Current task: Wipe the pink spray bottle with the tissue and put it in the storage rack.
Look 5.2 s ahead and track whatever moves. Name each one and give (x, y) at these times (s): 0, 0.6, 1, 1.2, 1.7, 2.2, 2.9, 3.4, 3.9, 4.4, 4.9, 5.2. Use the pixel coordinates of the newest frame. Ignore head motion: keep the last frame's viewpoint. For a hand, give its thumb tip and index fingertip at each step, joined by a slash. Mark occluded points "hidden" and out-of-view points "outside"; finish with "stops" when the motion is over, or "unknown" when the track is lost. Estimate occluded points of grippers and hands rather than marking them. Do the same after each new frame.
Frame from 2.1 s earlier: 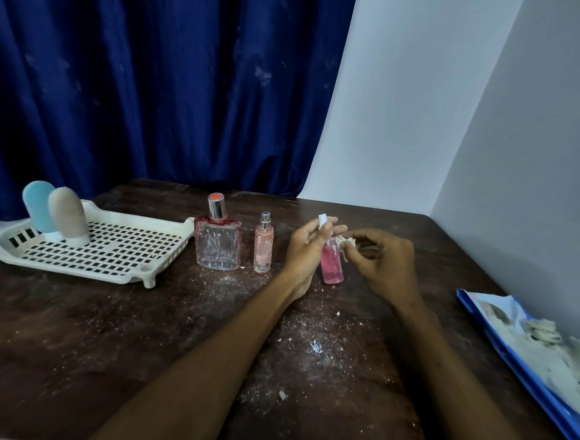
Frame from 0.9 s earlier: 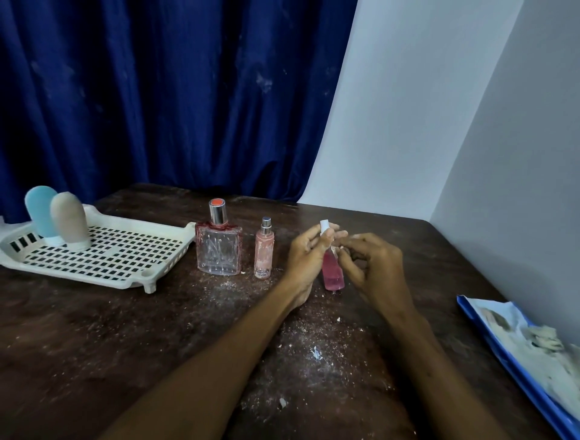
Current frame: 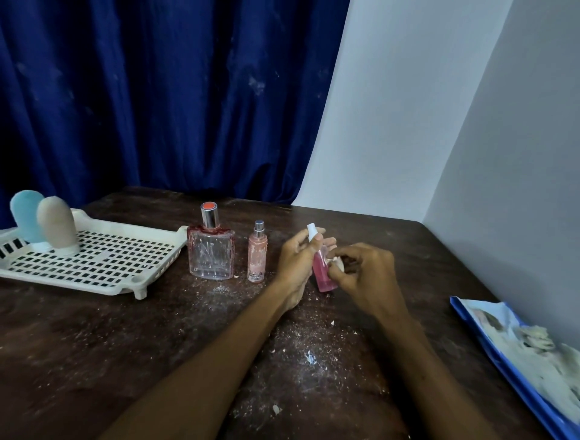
small crumpled white tissue: (337, 264) (338, 259) (335, 256) (337, 258) (336, 250) (342, 250) (331, 259) (341, 282) (335, 276) (335, 254) (328, 262) (331, 269)
left hand: (320, 237)/(325, 231) (320, 237)/(324, 231) (320, 238)/(326, 232) (321, 238)/(326, 231) (327, 240)/(332, 230) (317, 238)/(324, 235) (316, 237)/(319, 234) (313, 236)/(310, 232) (306, 240)/(314, 236) (316, 238)/(323, 235) (317, 239)/(324, 236) (321, 240)/(326, 235)
right hand: (332, 265)/(328, 253) (332, 258)/(328, 250) (332, 256)/(329, 255) (333, 255)/(329, 248) (336, 250)/(333, 243) (347, 247)/(342, 240) (332, 265)/(324, 255) (334, 288)/(331, 285) (330, 280)/(322, 274) (342, 251)/(333, 240) (332, 267)/(325, 251) (335, 271)/(325, 261)

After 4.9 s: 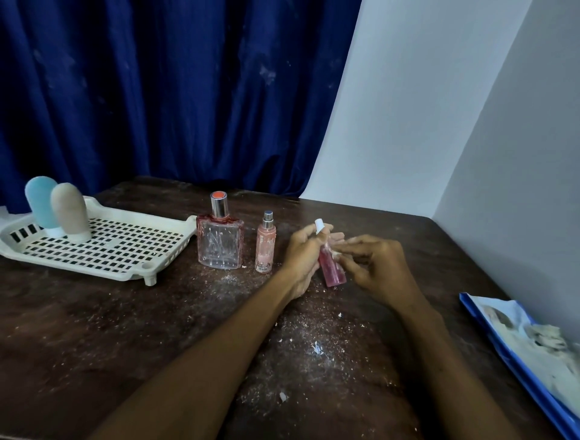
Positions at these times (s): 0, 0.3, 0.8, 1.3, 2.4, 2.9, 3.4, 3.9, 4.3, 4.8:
small crumpled white tissue: (336, 255) (339, 261) (338, 275) (333, 249) (341, 272) (340, 245) (336, 264) (339, 273) (334, 252) (340, 276)
right hand: (340, 260)/(333, 244) (343, 264)/(333, 253) (343, 276)/(334, 270) (339, 253)/(332, 239) (337, 277)/(333, 271) (342, 249)/(339, 236) (337, 266)/(332, 258) (338, 276)/(331, 271) (339, 256)/(334, 244) (344, 278)/(333, 274)

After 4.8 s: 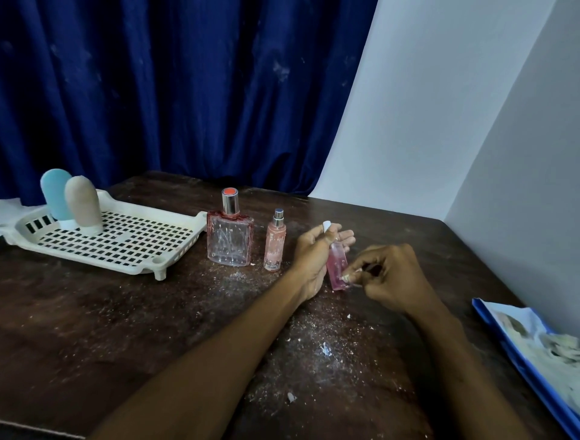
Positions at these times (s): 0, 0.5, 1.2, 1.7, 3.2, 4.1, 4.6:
small crumpled white tissue: (350, 277) (346, 274) (353, 252) (345, 252) (350, 246) (357, 281) (363, 275)
left hand: (335, 230)/(341, 228) (335, 232)/(345, 231) (339, 232)/(342, 228) (333, 230)/(345, 230) (341, 236)/(356, 232) (339, 230)/(335, 223) (334, 231)/(331, 224)
right hand: (354, 279)/(343, 275) (350, 276)/(342, 271) (352, 252)/(350, 245) (341, 259)/(339, 236) (354, 252)/(349, 235) (349, 291)/(349, 284) (353, 284)/(358, 279)

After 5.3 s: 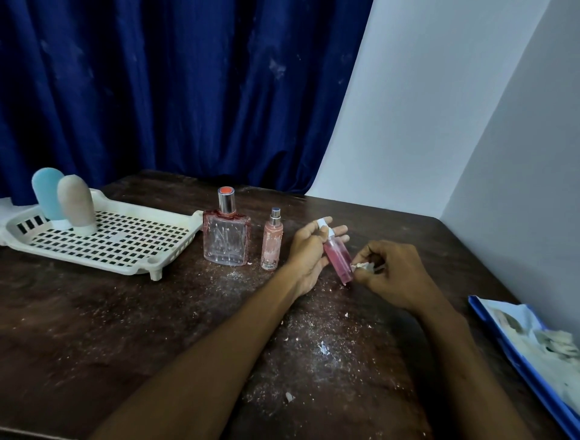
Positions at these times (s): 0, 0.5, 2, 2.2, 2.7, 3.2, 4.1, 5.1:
pink spray bottle with white nozzle: (336, 256) (337, 258) (339, 265) (339, 264) (342, 265) (340, 255) (346, 248) (109, 180)
small crumpled white tissue: (363, 267) (362, 266) (357, 275) (358, 280) (353, 252) (375, 260) (381, 254) (371, 260)
left hand: (324, 231)/(332, 222) (330, 233)/(334, 223) (338, 232)/(348, 231) (339, 231)/(347, 230) (341, 230)/(351, 226) (340, 224)/(346, 216) (356, 258)/(347, 235) (129, 184)/(115, 182)
right hand: (356, 275)/(355, 268) (355, 273)/(353, 266) (360, 280)/(350, 272) (356, 286)/(350, 279) (355, 254)/(346, 243) (373, 262)/(367, 255) (388, 258)/(377, 249) (377, 265)/(377, 259)

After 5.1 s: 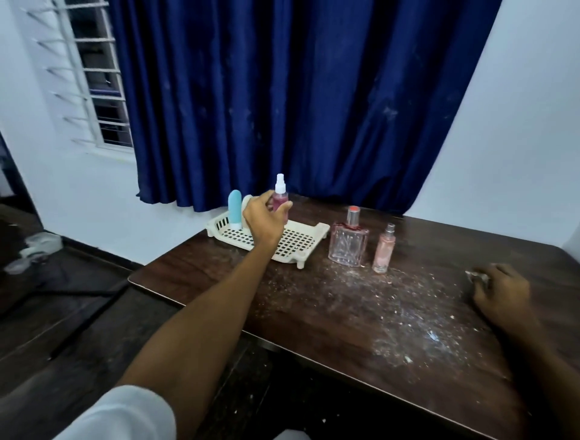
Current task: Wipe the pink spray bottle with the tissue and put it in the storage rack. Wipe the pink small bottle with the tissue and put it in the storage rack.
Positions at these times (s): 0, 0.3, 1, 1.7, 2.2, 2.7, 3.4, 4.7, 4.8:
pink spray bottle with white nozzle: (280, 200) (264, 212) (262, 218) stops
slim pale pink bottle with silver top: (384, 250) (384, 250) (384, 250) (384, 250) (406, 252) (441, 256) (430, 257) (437, 258) (437, 258)
small crumpled white tissue: (477, 277) (477, 277) (477, 277) (479, 276) (479, 276) (480, 274) (455, 251) stops
left hand: (291, 202)/(283, 201) (273, 215)/(265, 213) (272, 226)/(256, 220) (405, 224)/(400, 208) (416, 232)/(413, 229) (437, 234)/(436, 230) (430, 233)/(426, 230) (439, 235)/(431, 230) (440, 236)/(433, 231)
right hand: (484, 281)/(483, 277) (483, 278)/(482, 274) (480, 276)/(482, 275) (485, 279)/(481, 276) (484, 282)/(478, 277) (484, 279)/(475, 268) (458, 248)/(457, 238) stops

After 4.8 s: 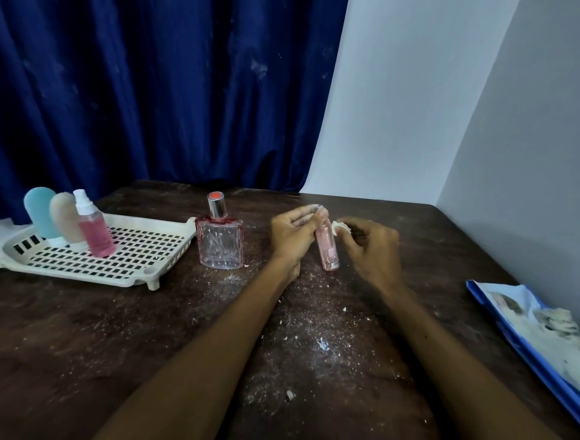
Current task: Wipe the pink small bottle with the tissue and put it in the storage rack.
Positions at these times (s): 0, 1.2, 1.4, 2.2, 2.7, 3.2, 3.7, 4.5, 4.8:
slim pale pink bottle with silver top: (325, 240) (326, 241) (323, 242) (324, 244) (322, 245) (322, 246) (317, 245) stops
small crumpled white tissue: (340, 228) (344, 225) (340, 223) (331, 231) (332, 244) (339, 244) (335, 246) (339, 257) (341, 262)
left hand: (325, 215)/(320, 209) (331, 216)/(329, 208) (325, 215)/(327, 208) (322, 214)/(321, 210) (324, 216)/(318, 214) (323, 216)/(316, 215) (315, 216)/(307, 218) (309, 217)/(301, 220) (308, 218)/(302, 221)
right hand: (341, 225)/(339, 216) (343, 222)/(344, 217) (336, 223)/(341, 217) (330, 233)/(331, 221) (326, 248)/(328, 237) (334, 246)/(337, 238) (330, 250)/(330, 235) (335, 262)/(337, 256) (337, 267)/(338, 260)

